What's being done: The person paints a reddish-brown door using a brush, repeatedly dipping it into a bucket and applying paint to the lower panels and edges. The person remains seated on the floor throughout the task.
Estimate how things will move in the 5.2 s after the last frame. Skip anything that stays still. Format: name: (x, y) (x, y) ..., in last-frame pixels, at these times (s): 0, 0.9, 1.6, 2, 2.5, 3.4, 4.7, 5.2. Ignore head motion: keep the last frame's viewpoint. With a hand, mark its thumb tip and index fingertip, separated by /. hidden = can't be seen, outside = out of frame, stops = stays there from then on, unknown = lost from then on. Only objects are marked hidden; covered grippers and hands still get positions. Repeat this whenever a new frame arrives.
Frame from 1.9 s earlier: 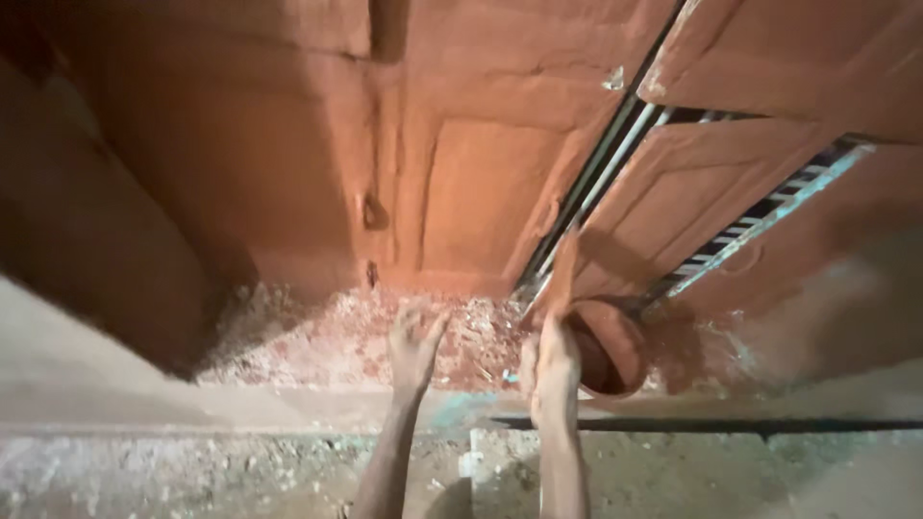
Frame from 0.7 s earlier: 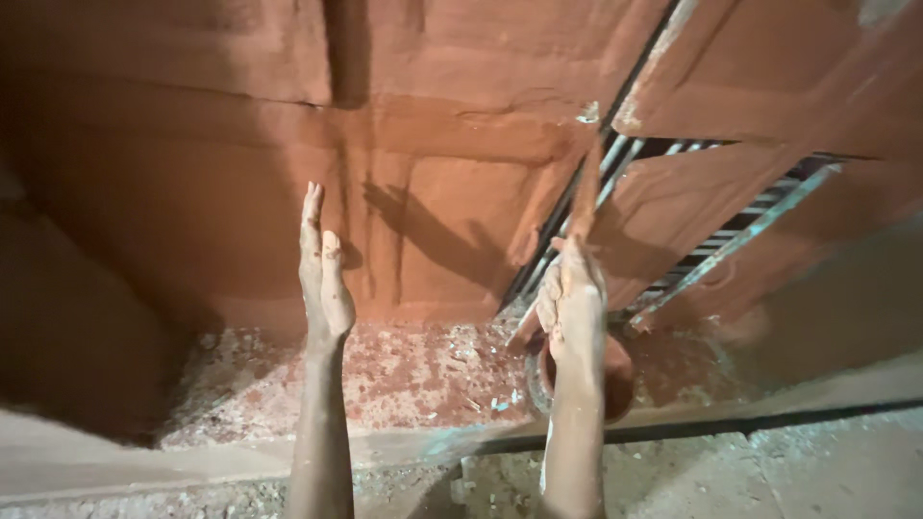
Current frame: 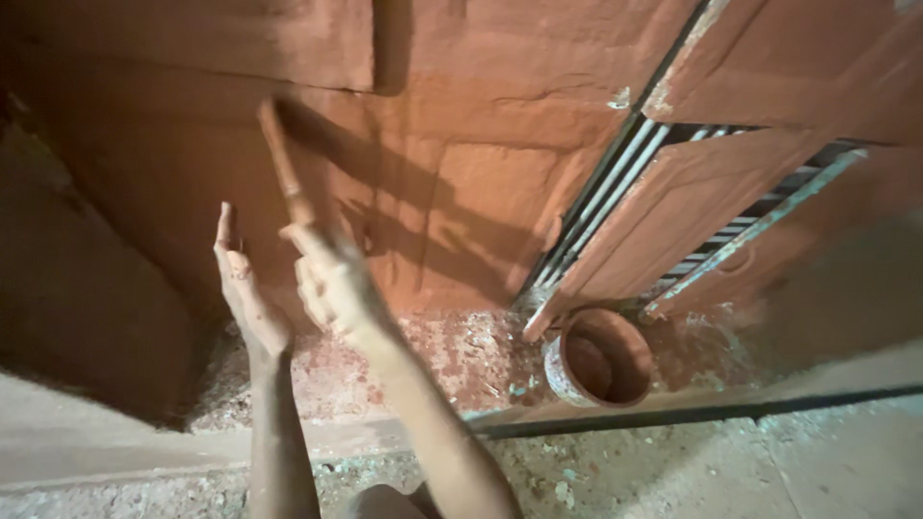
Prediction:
paint-covered wide paintbrush: (290, 185) (390, 207) (534, 213) (474, 297) (582, 211) (537, 215) (465, 234) (440, 314)
left hand: (234, 257)/(227, 206) (329, 244)/(307, 200) (361, 255)/(345, 211) (405, 261)/(385, 223) (457, 264)/(433, 230) (456, 272)/(430, 238) (414, 264)/(389, 232) (409, 262)/(383, 228)
right hand: (310, 223)/(285, 237) (400, 246)/(384, 267) (522, 220)/(517, 242) (466, 314)/(473, 310) (565, 234)/(586, 227) (517, 254)/(539, 240) (453, 267)/(474, 259) (426, 326)/(446, 317)

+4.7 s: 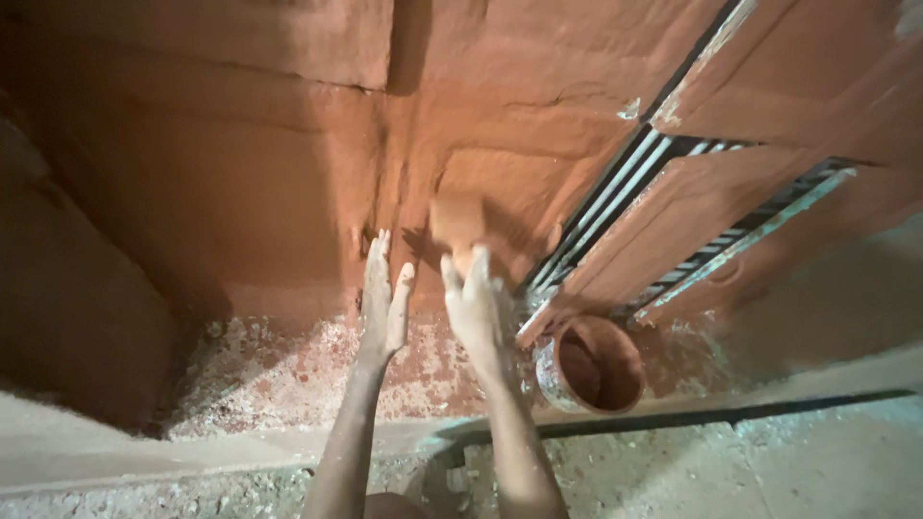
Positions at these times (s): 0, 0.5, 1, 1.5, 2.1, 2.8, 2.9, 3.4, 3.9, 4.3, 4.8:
paint-covered wide paintbrush: (460, 238) (431, 318) (426, 216) (430, 155) (388, 156) (500, 172) (553, 190) (366, 171) (573, 206) (562, 241) (474, 309)
left hand: (409, 267)/(383, 234) (403, 265)/(377, 229) (375, 251)/(337, 208) (341, 230)/(313, 186) (308, 229)/(285, 178) (162, 236)/(184, 165) (154, 236)/(173, 167) (208, 245)/(202, 170) (453, 245)/(434, 201) (471, 254)/(450, 214) (451, 263)/(422, 225)
right hand: (448, 271)/(468, 263) (418, 330)/(437, 321) (410, 266)/(435, 254) (406, 201)/(443, 191) (366, 219)/(407, 203) (494, 207)/(469, 194) (535, 214)/(513, 198) (390, 227)/(360, 215) (563, 248)/(567, 240) (551, 269)/(556, 270) (468, 331)/(477, 316)

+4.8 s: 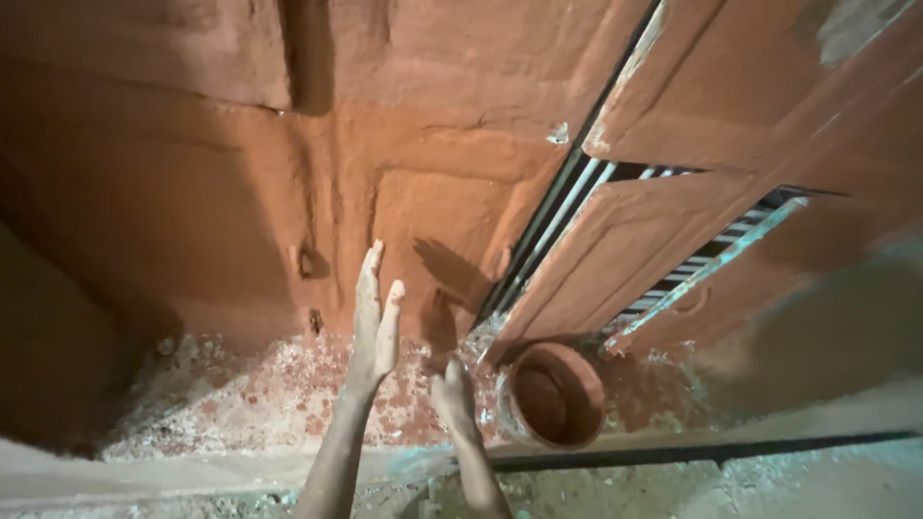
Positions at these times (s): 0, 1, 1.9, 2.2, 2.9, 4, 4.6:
paint-covered wide paintbrush: (440, 333) (373, 303) (340, 267) (330, 261) (344, 275) (471, 315) (452, 355)
left hand: (398, 285)/(373, 246) (324, 280)/(302, 242) (276, 274)/(260, 238) (275, 270)/(260, 233) (318, 273)/(303, 230) (367, 294)/(350, 261) (391, 295)/(375, 263)
right hand: (431, 356)/(444, 341) (367, 331)/(371, 327) (331, 312)/(352, 294) (328, 331)/(358, 285) (366, 328)/(381, 281) (469, 346)/(471, 313) (454, 391)/(456, 362)

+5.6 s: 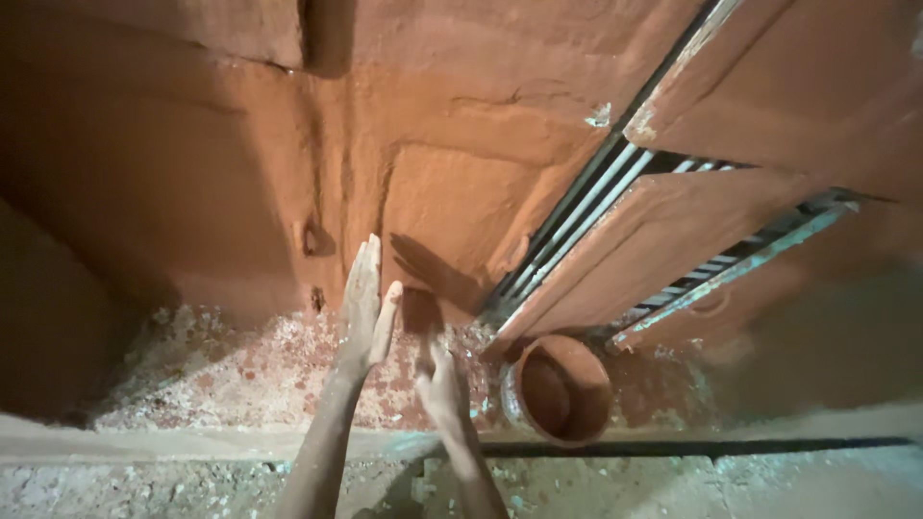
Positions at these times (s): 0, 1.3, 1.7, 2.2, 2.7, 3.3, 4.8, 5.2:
paint-covered wide paintbrush: (424, 324) (346, 258) (557, 249) (403, 211) (395, 229) (509, 251) (368, 293) (479, 300)
left hand: (394, 285)/(370, 242) (331, 288)/(315, 238) (359, 258)/(338, 206) (343, 255)/(325, 202) (326, 266)/(310, 217) (342, 271)/(329, 230) (345, 284)/(338, 249) (359, 289)/(352, 258)
right hand: (427, 367)/(439, 328) (336, 323)/(367, 273) (526, 288)/(546, 257) (408, 277)/(416, 242) (387, 274)/(411, 234) (472, 275)/(498, 251) (378, 339)/(394, 307) (444, 335)/(466, 313)

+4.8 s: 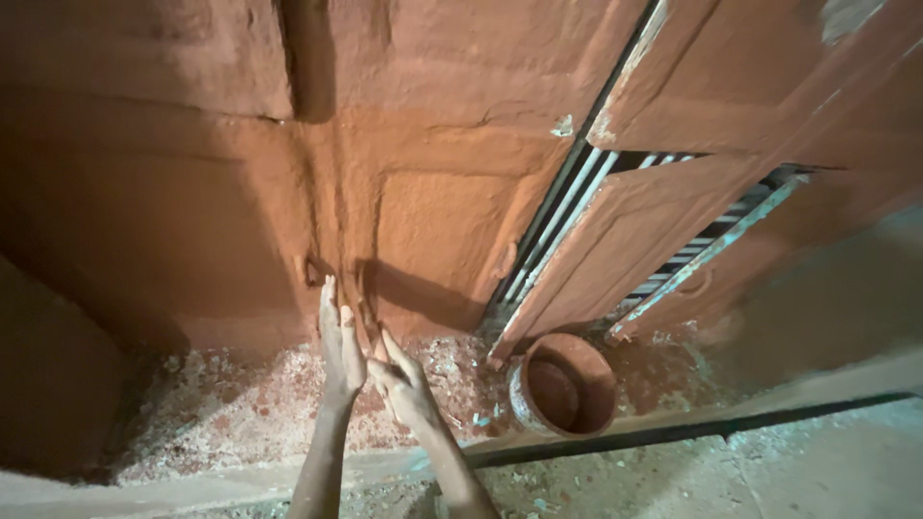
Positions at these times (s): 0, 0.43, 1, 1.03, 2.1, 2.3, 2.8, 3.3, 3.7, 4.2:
paint-covered wide paintbrush: (368, 317) (475, 311) (393, 304) (394, 289) (482, 278) (471, 302) (474, 292) (466, 288) (464, 290) (478, 281)
left hand: (345, 311)/(334, 279) (359, 314)/(348, 285) (355, 319)/(343, 289) (354, 319)/(342, 289) (387, 318)/(372, 290) (386, 317)/(371, 287) (377, 309)/(363, 277) (369, 307)/(356, 274) (368, 309)/(356, 276) (397, 312)/(380, 279)
right hand: (383, 361)/(394, 328) (446, 349)/(464, 325) (396, 346)/(401, 298) (396, 335)/(403, 286) (461, 330)/(496, 297) (442, 335)/(472, 312) (433, 325)/(473, 310) (435, 304)/(470, 294) (434, 317)/(464, 303) (467, 323)/(485, 284)

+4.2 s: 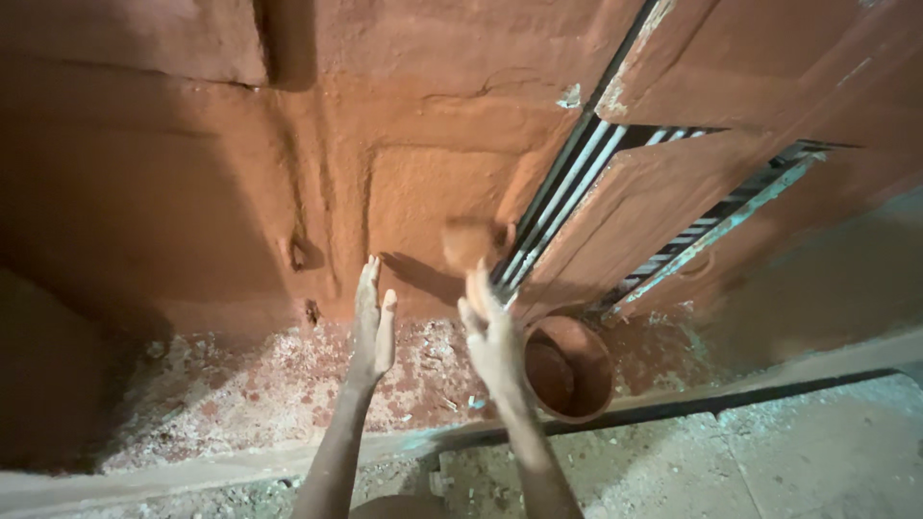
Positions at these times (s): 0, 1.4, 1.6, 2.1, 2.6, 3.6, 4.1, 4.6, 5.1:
paint-covered wide paintbrush: (473, 262) (396, 325) (394, 247) (373, 360) (352, 215) (344, 323) (229, 361) (236, 353) (129, 239)
left hand: (389, 295)/(371, 261) (375, 297)/(348, 258) (365, 297)/(339, 258) (316, 318)/(291, 281) (285, 308)/(254, 275) (234, 369)/(206, 347) (188, 356)/(174, 325) (174, 365)/(162, 329) (157, 326)/(160, 288)
right hand: (462, 306)/(481, 266) (391, 365)/(402, 325) (389, 299)/(409, 252) (367, 387)/(375, 353) (340, 287)/(367, 240) (328, 355)/(340, 341) (246, 362)/(247, 347) (216, 372)/(224, 353) (130, 307)/(140, 259)

